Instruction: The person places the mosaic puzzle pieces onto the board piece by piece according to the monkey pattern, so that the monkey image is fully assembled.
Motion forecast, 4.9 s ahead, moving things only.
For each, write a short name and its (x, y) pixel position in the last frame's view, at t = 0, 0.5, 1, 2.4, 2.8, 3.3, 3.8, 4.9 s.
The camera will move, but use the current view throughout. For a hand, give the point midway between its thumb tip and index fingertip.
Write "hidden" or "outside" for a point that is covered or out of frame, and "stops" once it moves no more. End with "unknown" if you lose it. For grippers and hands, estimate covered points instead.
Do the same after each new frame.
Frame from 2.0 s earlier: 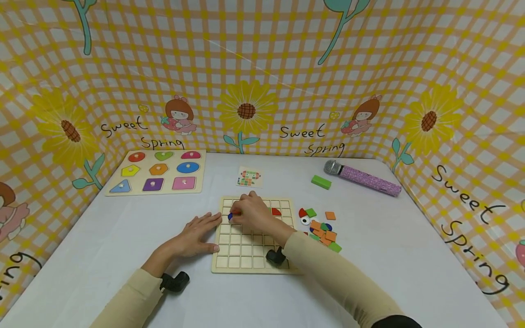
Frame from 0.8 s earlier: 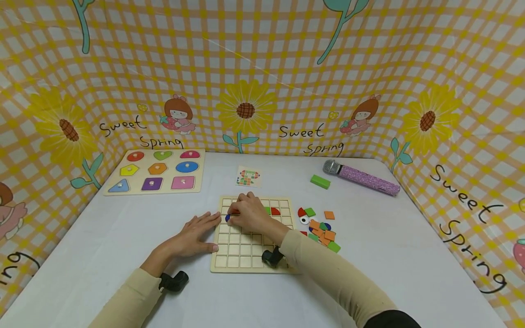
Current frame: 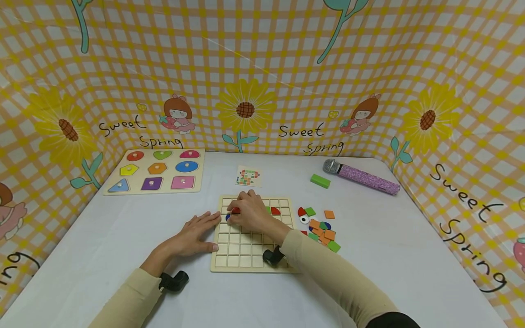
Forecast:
orange square tile: (315, 223) hidden hidden (308, 220) (283, 212) (249, 211) (236, 215) (235, 219)
right hand: (243, 215) (272, 207) (316, 215) (322, 220) (298, 213) (265, 211) (251, 216) (250, 217)

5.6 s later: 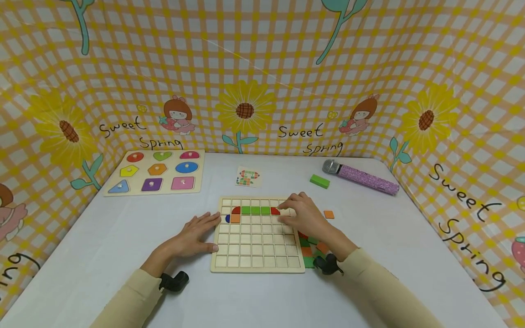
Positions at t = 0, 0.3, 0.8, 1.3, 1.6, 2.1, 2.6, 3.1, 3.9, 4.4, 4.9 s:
round white eye tile: (304, 220) (304, 219) (303, 219) (304, 220) (303, 220) (286, 216) (255, 215) (244, 215) stops
right hand: (292, 213) (314, 215) (317, 220) (316, 220) (315, 220) (298, 218) (268, 216) (259, 216) (259, 219) (261, 216) (289, 211)

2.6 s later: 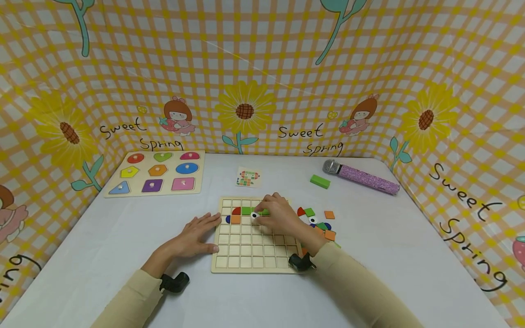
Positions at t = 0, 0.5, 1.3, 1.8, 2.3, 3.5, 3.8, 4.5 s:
round white eye tile: (255, 216) (245, 215) (245, 219) stops
right hand: (269, 216) (259, 216) (260, 219) (262, 216) (289, 211) (331, 215) (329, 219) (323, 220)

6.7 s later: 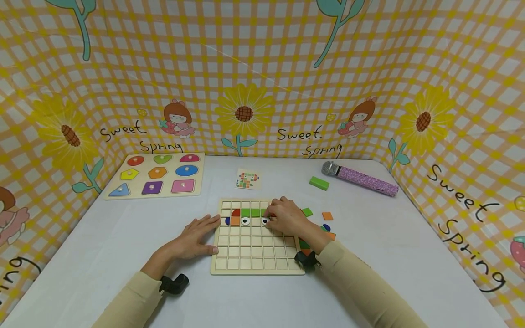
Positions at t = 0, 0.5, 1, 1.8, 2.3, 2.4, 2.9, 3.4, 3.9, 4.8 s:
orange square tile: (327, 216) hidden hidden (327, 216) (325, 215) (322, 214) (298, 213) (278, 215) (276, 219) (276, 220)
right hand: (279, 220) (301, 209) (334, 211) (340, 215) (337, 215) (334, 214) (311, 214) (292, 215) (290, 219) (290, 220)

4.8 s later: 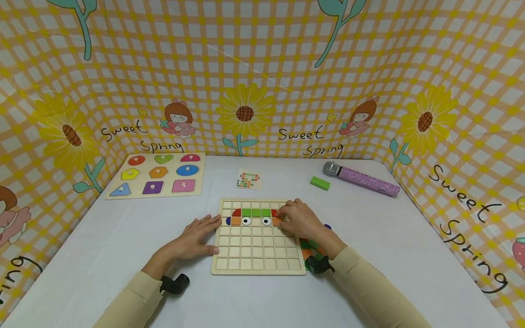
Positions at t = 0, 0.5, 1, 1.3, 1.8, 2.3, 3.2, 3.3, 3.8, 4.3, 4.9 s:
blue semicircle tile: (328, 227) (328, 227) (328, 227) (328, 227) (328, 227) (325, 225) (291, 219) (290, 219) (287, 219) stops
right hand: (291, 220) (316, 213) (340, 219) (343, 223) (340, 227) (336, 224) (303, 220) (302, 220) stops

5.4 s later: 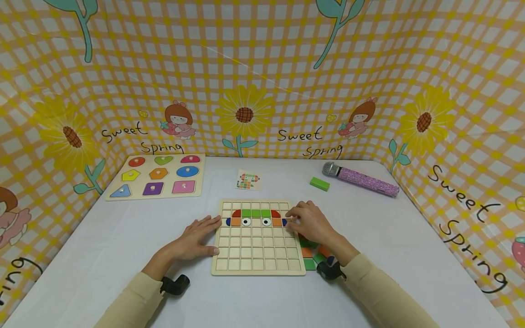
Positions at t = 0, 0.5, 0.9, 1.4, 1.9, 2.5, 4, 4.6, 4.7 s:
red quarter-circle tile: (301, 214) (301, 214) (301, 214) (300, 215) (300, 216) (289, 218) (236, 229) stops
right hand: (300, 220) (314, 211) (316, 214) (312, 216) (316, 216) (306, 219) (252, 229) stops

